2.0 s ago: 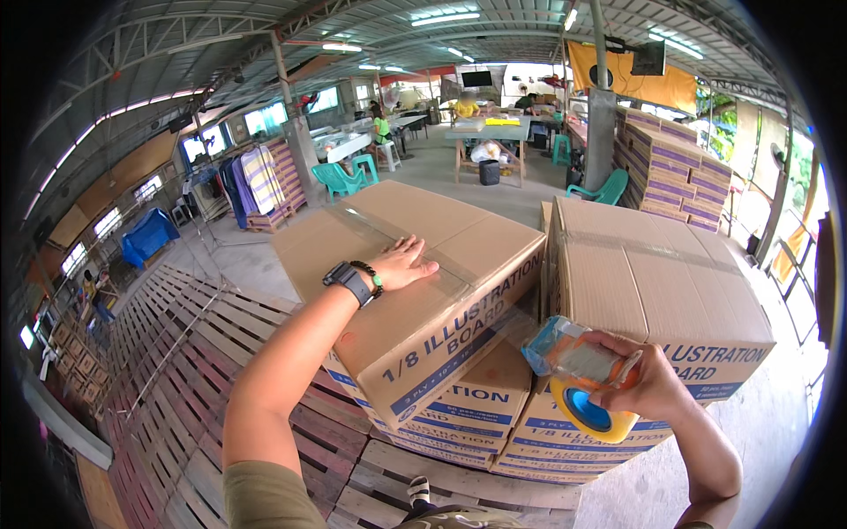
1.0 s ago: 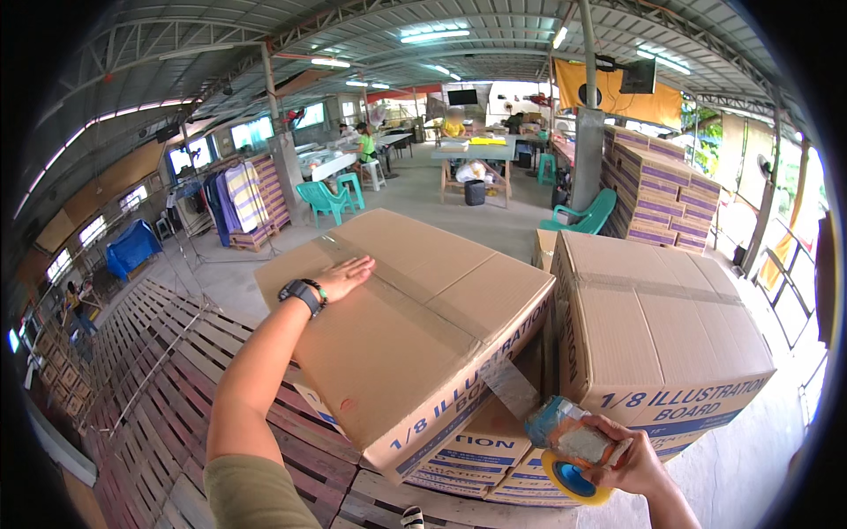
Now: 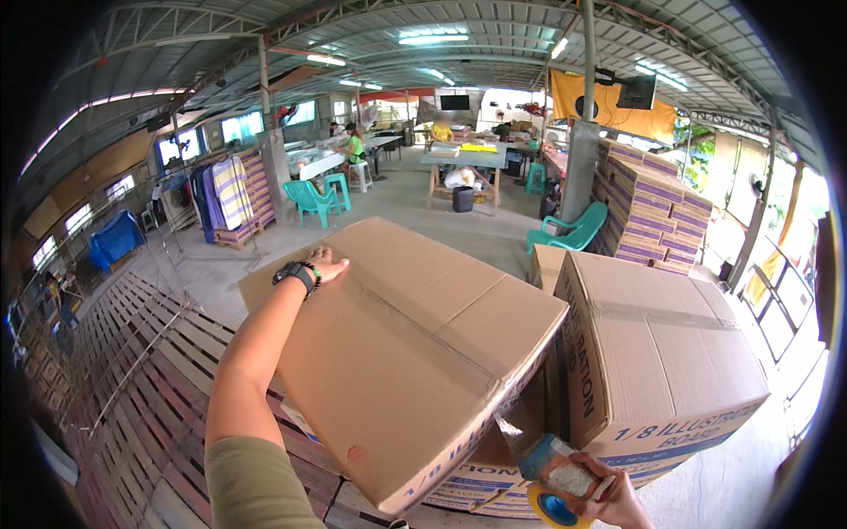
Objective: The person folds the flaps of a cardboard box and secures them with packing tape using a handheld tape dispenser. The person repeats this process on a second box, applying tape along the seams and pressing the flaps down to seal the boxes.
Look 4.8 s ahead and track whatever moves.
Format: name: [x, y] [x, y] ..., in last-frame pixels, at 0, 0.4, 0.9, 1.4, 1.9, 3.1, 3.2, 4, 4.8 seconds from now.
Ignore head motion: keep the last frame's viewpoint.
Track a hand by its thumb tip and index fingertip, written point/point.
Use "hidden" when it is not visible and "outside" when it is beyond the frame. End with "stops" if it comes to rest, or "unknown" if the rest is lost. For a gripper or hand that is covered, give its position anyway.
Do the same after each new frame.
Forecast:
orange and blue tape dispenser with tape roll: [562, 479] [555, 472] [543, 464] [548, 462] [543, 453] outside outside [661, 365] [668, 372]
cardboard illustration board box: [404, 346] [404, 346] [404, 346] [404, 346] [404, 346] [404, 346] [404, 346] [404, 346] [386, 346]
left hand: [349, 262]/[326, 248] [410, 312]/[384, 284] [500, 410]/[484, 345] [503, 379]/[495, 325] [501, 392]/[524, 360] [467, 414]/[494, 392] [454, 444]/[473, 421] [218, 358]/[244, 328] [250, 301]/[275, 297]
right hand: [574, 505]/[572, 470] [574, 502]/[574, 455] [561, 493]/[561, 450] [554, 485]/[558, 440] [538, 472]/[541, 431] outside/[493, 521] outside [656, 422]/[704, 363] [374, 508]/[438, 468]

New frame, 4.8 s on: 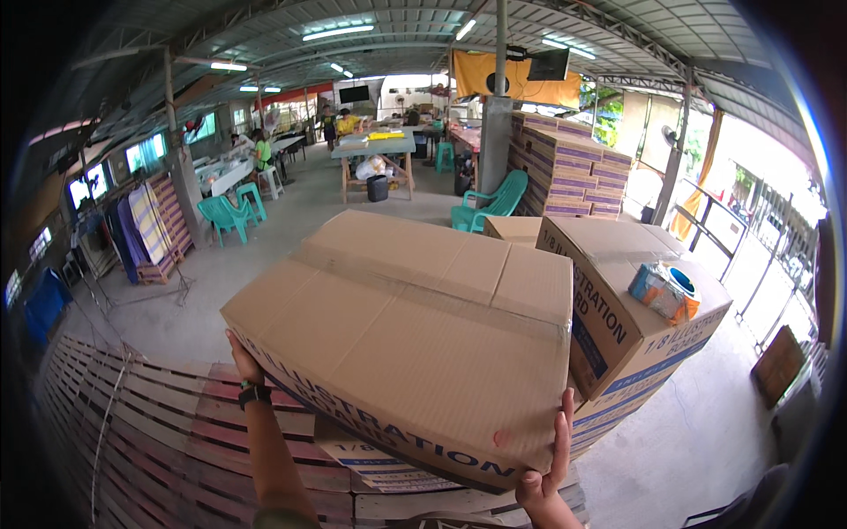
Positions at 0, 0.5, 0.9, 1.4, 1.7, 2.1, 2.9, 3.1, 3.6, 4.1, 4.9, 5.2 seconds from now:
orange and blue tape dispenser with tape roll: [664, 291] [664, 291] [664, 291] [664, 291] [664, 291] [664, 291] [664, 291] [664, 291] [660, 289] [695, 222] [686, 223] [700, 230]
cardboard illustration board box: [410, 337] [441, 320] [433, 325] [434, 334] [433, 320] [431, 318] [484, 295] stops
left hand: [223, 332]/[246, 321] [254, 377]/[270, 366] [255, 345]/[276, 342] [243, 380]/[261, 367] [272, 423]/[282, 402] [284, 426]/[293, 403] [300, 419]/[270, 400] [419, 414]/[388, 400] [523, 413]/[513, 407] [666, 226]/[652, 230] [644, 209]/[647, 202] [632, 196]/[627, 204]
right hand: [528, 478]/[562, 411] [617, 347]/[623, 330] [581, 338]/[578, 333] [604, 329]/[595, 323] [605, 332]/[596, 323] [613, 328]/[606, 321] [681, 315]/[696, 290] [675, 325]/[687, 293] [671, 320]/[672, 282] [735, 231]/[715, 199] [733, 222]/[709, 200] [723, 255]/[707, 210]

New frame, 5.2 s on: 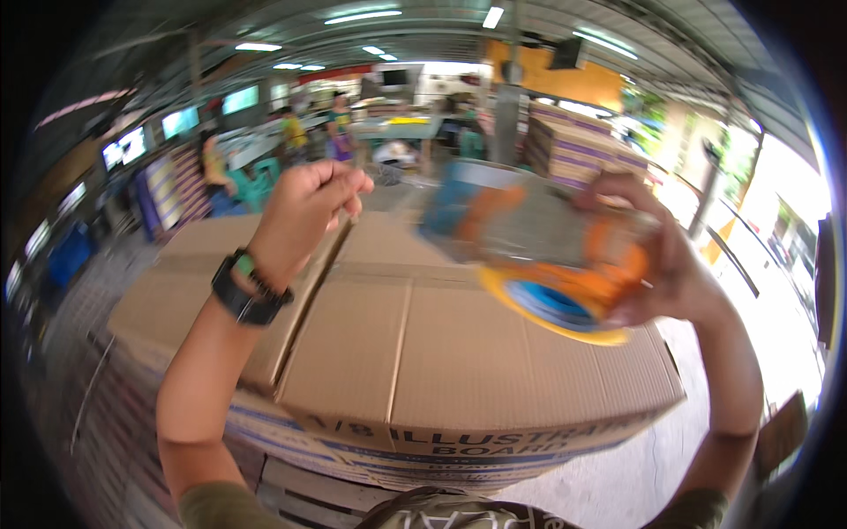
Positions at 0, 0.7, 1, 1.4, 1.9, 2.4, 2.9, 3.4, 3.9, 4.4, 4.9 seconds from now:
orange and blue tape dispenser with tape roll: [540, 245] [578, 272] [575, 266] [578, 267] [613, 253] [693, 303] [669, 331] [634, 354] [641, 371] [615, 410] [569, 528]
left hand: [353, 175]/[363, 190] [313, 269]/[298, 279] [303, 262]/[281, 258] [324, 269]/[314, 272] [323, 262]/[297, 278] [314, 275]/[271, 266] [424, 287]/[382, 259] [662, 350]/[638, 304] [651, 373]/[629, 344] [635, 382]/[608, 355] [628, 380]/[602, 379]
right hand: [615, 327]/[587, 192] [608, 260]/[567, 233] [598, 249]/[568, 233] [600, 251]/[570, 237] [647, 253]/[609, 231] [725, 308]/[701, 281] [698, 339]/[675, 313] [658, 370]/[640, 342] [661, 387]/[642, 365] [620, 411]/[606, 405] [562, 518]/[563, 516]

